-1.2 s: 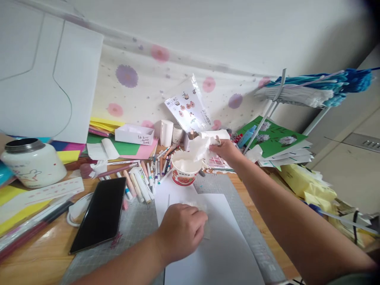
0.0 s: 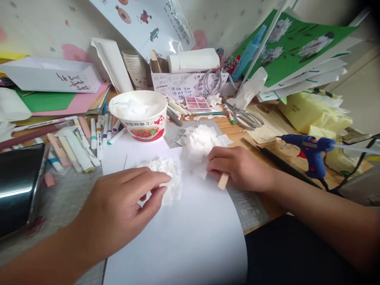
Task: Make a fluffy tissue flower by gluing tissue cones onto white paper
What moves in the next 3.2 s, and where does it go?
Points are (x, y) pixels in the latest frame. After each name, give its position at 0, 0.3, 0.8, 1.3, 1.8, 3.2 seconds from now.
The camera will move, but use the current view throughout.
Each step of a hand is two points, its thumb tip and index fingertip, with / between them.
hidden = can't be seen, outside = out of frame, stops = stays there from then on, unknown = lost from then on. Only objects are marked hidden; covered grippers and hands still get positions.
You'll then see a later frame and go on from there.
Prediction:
pointed wooden craft stick with green print: (224, 179) (214, 204) (236, 187) (212, 206) (208, 177) (264, 159)
small white tissue square: (201, 169) (184, 206) (174, 191) (173, 193) (175, 185) (171, 193)
left hand: (160, 186)/(166, 185) (173, 204)/(177, 207) (162, 183)/(158, 194) (163, 183)/(162, 189) (166, 190)/(169, 196) (147, 173)/(153, 177)
right hand: (211, 171)/(211, 175) (198, 201)/(192, 208) (211, 195)/(202, 196) (196, 199)/(183, 194) (189, 180)/(182, 181) (227, 151)/(216, 148)

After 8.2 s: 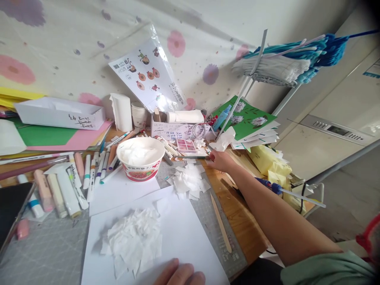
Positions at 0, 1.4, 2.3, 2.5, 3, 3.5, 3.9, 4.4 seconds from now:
blue hot glue gun: (270, 187) (292, 188) (195, 257) (196, 254) (200, 265) (199, 263) stops
right hand: (208, 162)/(209, 157) (279, 190)/(279, 192) (191, 257)/(200, 259) (194, 254)/(204, 258) (199, 258)/(207, 269) (196, 254)/(206, 267) (195, 253)/(207, 264) (194, 247)/(204, 261)

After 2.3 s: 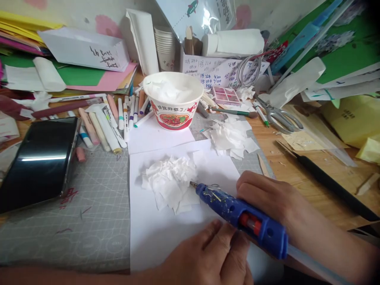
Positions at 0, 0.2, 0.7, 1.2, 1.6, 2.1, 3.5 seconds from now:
blue hot glue gun: (245, 217) (246, 214) (249, 225) (249, 223) (248, 223) (246, 221) (249, 208)
left hand: (243, 272)/(244, 256) (241, 270)/(242, 253) (243, 269)/(244, 259) (242, 270)/(242, 261) (240, 268)/(242, 263) stops
right hand: (234, 212)/(247, 217) (237, 210)/(252, 219) (241, 214)/(253, 227) (239, 211)/(253, 226) (238, 209)/(254, 223) (238, 203)/(249, 219) (239, 203)/(258, 214)

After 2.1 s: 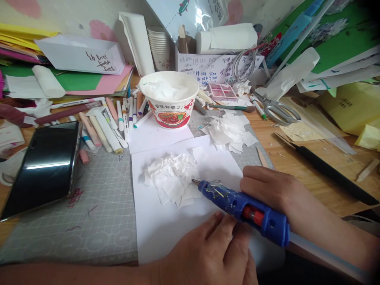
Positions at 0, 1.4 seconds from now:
blue hot glue gun: (246, 210) (248, 197)
left hand: (243, 253)/(244, 251) (243, 264)/(245, 252)
right hand: (238, 195)/(250, 209) (240, 194)/(258, 204)

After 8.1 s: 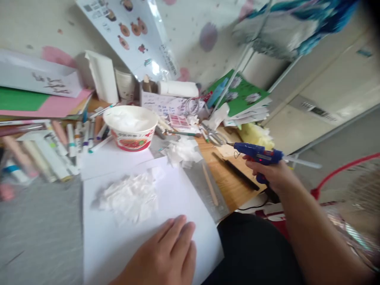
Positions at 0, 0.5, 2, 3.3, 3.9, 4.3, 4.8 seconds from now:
pointed wooden craft stick with green print: (210, 184) (210, 184) (215, 170) (198, 163) (208, 158) (191, 165) (199, 162)
blue hot glue gun: (259, 155) (255, 156) (247, 154) stops
white paper sheet with tissue flower: (145, 226) (145, 226) (177, 227) (182, 220) stops
small white tissue square: hidden hidden hidden hidden (170, 182) (171, 193) (173, 190)
left hand: (187, 248)/(194, 245) (187, 249)/(196, 247) (166, 159)/(160, 153) (160, 192)/(162, 201) (163, 181)/(162, 186) (158, 183)/(157, 188) (162, 189)/(162, 197)
right hand: (244, 164)/(245, 161) (255, 157)/(257, 158) (220, 170)/(209, 169) (189, 164)/(190, 173) (198, 157)/(199, 169) (182, 165)/(185, 176) (190, 163)/(192, 171)

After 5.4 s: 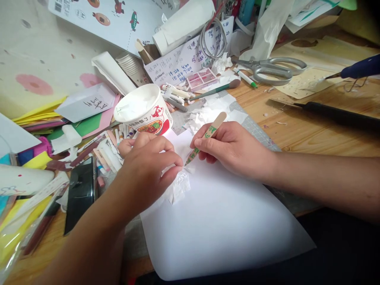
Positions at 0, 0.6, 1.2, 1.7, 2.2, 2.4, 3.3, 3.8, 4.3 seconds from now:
pointed wooden craft stick with green print: (205, 139) (198, 138) (214, 121) (219, 116) (221, 115) (237, 107) (211, 149) (208, 146) (225, 131)
small white tissue square: (189, 168) (180, 169) hidden hidden hidden hidden hidden hidden hidden
small white tissue square: hidden hidden (180, 142) (180, 142) (181, 148) (186, 162) (184, 175) (184, 176) (180, 170)
left hand: (171, 163)/(177, 171) (178, 167)/(179, 169) (163, 150)/(171, 149) (161, 148)/(173, 148) (171, 148)/(172, 150) (175, 159)/(174, 161) (169, 169)/(182, 172) (180, 169)/(182, 175) (174, 158)/(180, 163)
right hand: (195, 142)/(199, 158) (190, 144)/(192, 158) (206, 123)/(204, 131) (209, 116)/(208, 125) (211, 115)/(211, 124) (219, 113)/(221, 127) (199, 155)/(198, 166) (195, 151)/(197, 163) (212, 134)/(213, 144)

